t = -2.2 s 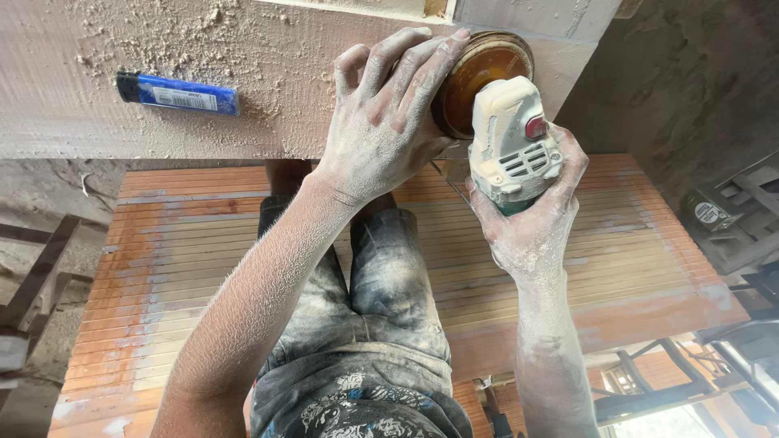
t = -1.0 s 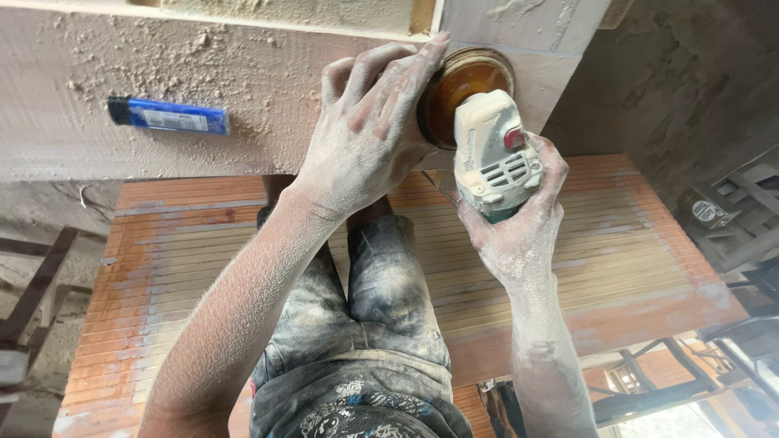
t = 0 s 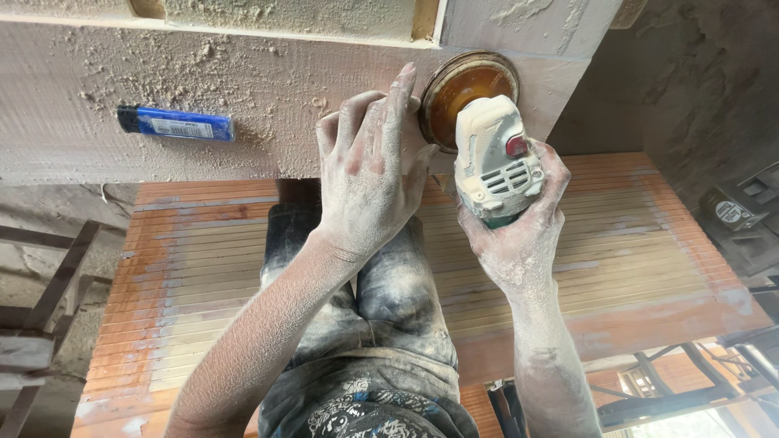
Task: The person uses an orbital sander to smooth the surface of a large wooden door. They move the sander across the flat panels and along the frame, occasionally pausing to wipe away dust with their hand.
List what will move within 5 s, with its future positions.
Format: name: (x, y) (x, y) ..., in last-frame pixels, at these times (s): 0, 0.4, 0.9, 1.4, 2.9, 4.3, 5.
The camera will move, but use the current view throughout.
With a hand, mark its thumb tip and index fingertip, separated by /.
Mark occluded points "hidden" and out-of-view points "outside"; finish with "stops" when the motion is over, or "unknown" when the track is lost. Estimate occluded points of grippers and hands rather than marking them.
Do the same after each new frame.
green angle grinder with sanding disc: (493, 159) (496, 151) (485, 148) (478, 154) (555, 112) (604, 70) (605, 4)
blue lighter: (177, 123) (177, 123) (177, 123) (177, 123) (177, 123) (316, 46) (221, 208)
left hand: (426, 157)/(402, 73) (443, 150)/(421, 65) (472, 141)/(474, 50) (475, 125)/(480, 38) (636, 31)/(597, 71) (344, 91)/(332, 19) (243, 209)/(231, 203)
right hand: (462, 197)/(535, 140) (464, 191)/(540, 137) (462, 193)/(543, 135) (463, 200)/(541, 135) (508, 155)/(582, 100) (554, 122)/(627, 97) (563, 46)/(651, 14)

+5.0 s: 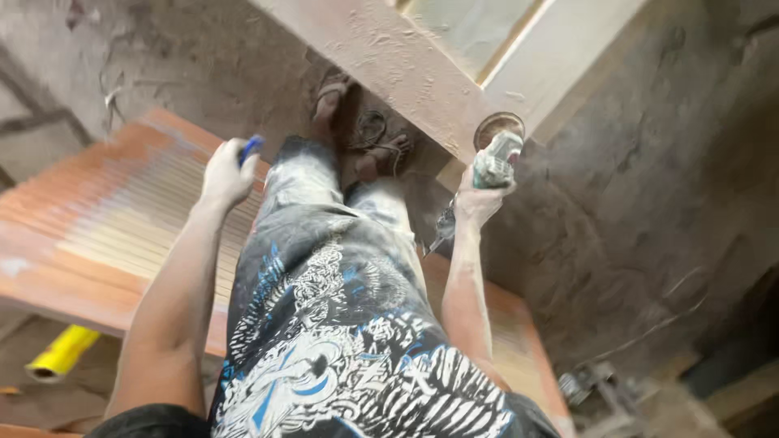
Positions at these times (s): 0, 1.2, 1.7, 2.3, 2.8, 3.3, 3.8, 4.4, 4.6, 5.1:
green angle grinder with sanding disc: (493, 164) (305, 6) outside outside outside outside outside outside outside outside
blue lighter: (250, 148) outside outside outside outside stops
left hand: (257, 162)/(249, 155) (99, 180)/(108, 181) (68, 106)/(72, 107) outside (22, 122)/(16, 118) (16, 68)/(25, 65) (22, 56)/(28, 55) outside outside outside/(240, 8)
right hand: (472, 172)/(510, 180) (284, 31)/outside outside outside outside outside outside outside outside (207, 4)/outside

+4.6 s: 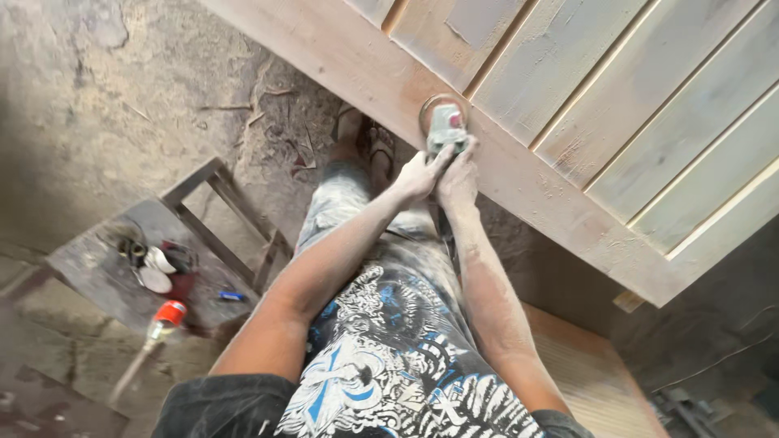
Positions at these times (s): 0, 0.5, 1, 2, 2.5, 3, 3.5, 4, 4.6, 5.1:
green angle grinder with sanding disc: (446, 136) (480, 195) (506, 191) (497, 225) (457, 77) (458, 65) (469, 47) (469, 35) (469, 53) (430, 32)
left hand: (454, 145)/(443, 158) (495, 205)/(498, 204) (514, 211)/(503, 208) (495, 157)/(496, 162) (439, 50)/(426, 47) (423, 12)/(417, 17) outside (438, 12)/(431, 5) outside/(430, 19) outside
right hand: (437, 154)/(472, 135) (472, 201)/(498, 194) (500, 215)/(517, 210) (521, 230)/(487, 206) (456, 108)/(470, 89) (442, 16)/(448, 15) outside (457, 9)/outside outside outside

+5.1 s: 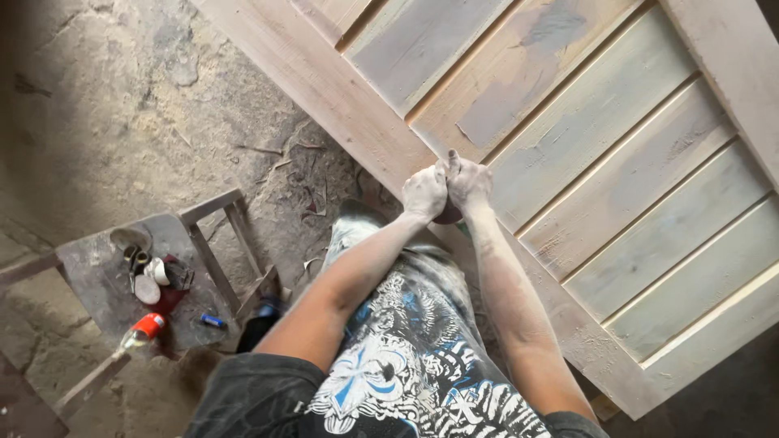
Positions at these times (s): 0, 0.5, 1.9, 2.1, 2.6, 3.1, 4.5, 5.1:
green angle grinder with sanding disc: (453, 209) (470, 228) (462, 238) (467, 239) (534, 290) (561, 312) (549, 309) (589, 339)
left hand: (440, 169)/(439, 181) (465, 190)/(456, 185) (489, 185)/(465, 191) (473, 197)/(468, 191) (538, 253)/(532, 246) (567, 289)/(564, 280) (534, 285)/(534, 272) (583, 320)/(579, 322)
right hand: (453, 153)/(452, 172) (509, 202)/(497, 211) (450, 245)/(466, 230) (491, 215)/(487, 209) (551, 268)/(556, 264) (590, 287)/(591, 290) (569, 295)/(570, 287) (567, 310)/(569, 301)

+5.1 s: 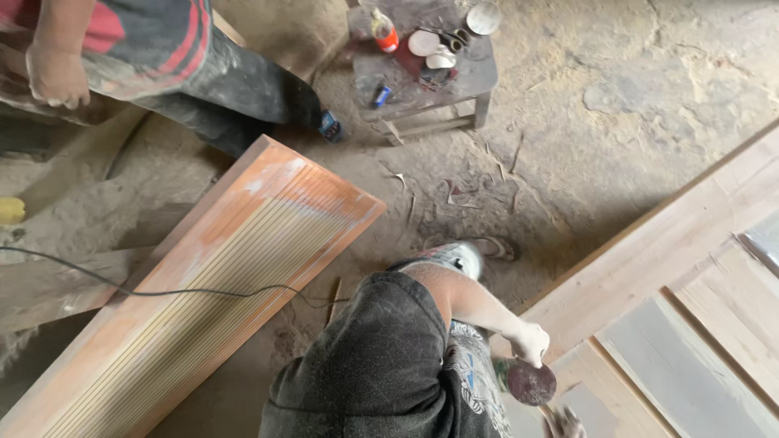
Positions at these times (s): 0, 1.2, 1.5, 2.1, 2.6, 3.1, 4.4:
green angle grinder with sanding disc: (517, 378) (560, 270) (568, 268) (596, 275) (599, 273) (597, 275) (454, 420)
left hand: (535, 371)/(527, 366) (593, 273)/(595, 256) (642, 257)/(626, 246) (625, 248)/(625, 235) (623, 244)/(622, 230) (628, 240)/(623, 230) (431, 403)/(440, 385)
right hand: (551, 361)/(554, 359) (594, 280)/(588, 276) (600, 268)/(593, 266) (638, 266)/(639, 268) (626, 258)/(637, 263) (658, 251)/(659, 254) (454, 419)/(463, 413)

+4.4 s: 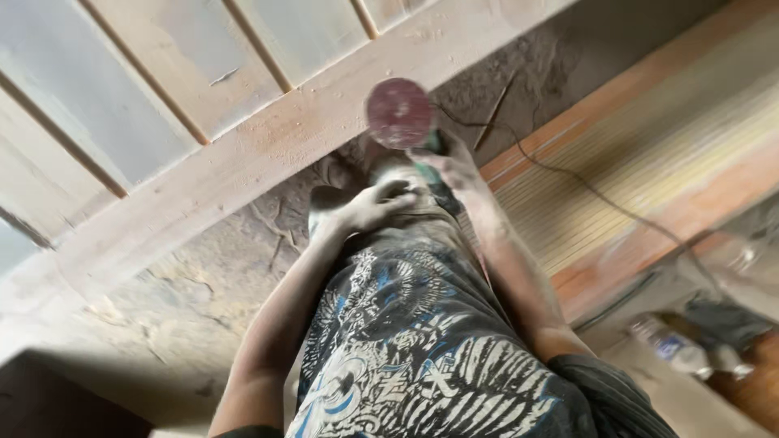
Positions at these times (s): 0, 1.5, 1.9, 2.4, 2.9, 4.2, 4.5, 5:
green angle grinder with sanding disc: (424, 146) (489, 82) (491, 77) (548, 77) (544, 11) outside outside outside
left hand: (410, 202)/(406, 184) (464, 91)/(480, 50) (473, 85)/(486, 48) outside outside (476, 13)/(472, 12) (475, 12)/(471, 12) (483, 7)/(479, 5)
right hand: (411, 159)/(418, 134) (481, 96)/(507, 82) (484, 98)/(513, 77) (532, 90)/(538, 72) (534, 23)/outside outside outside outside

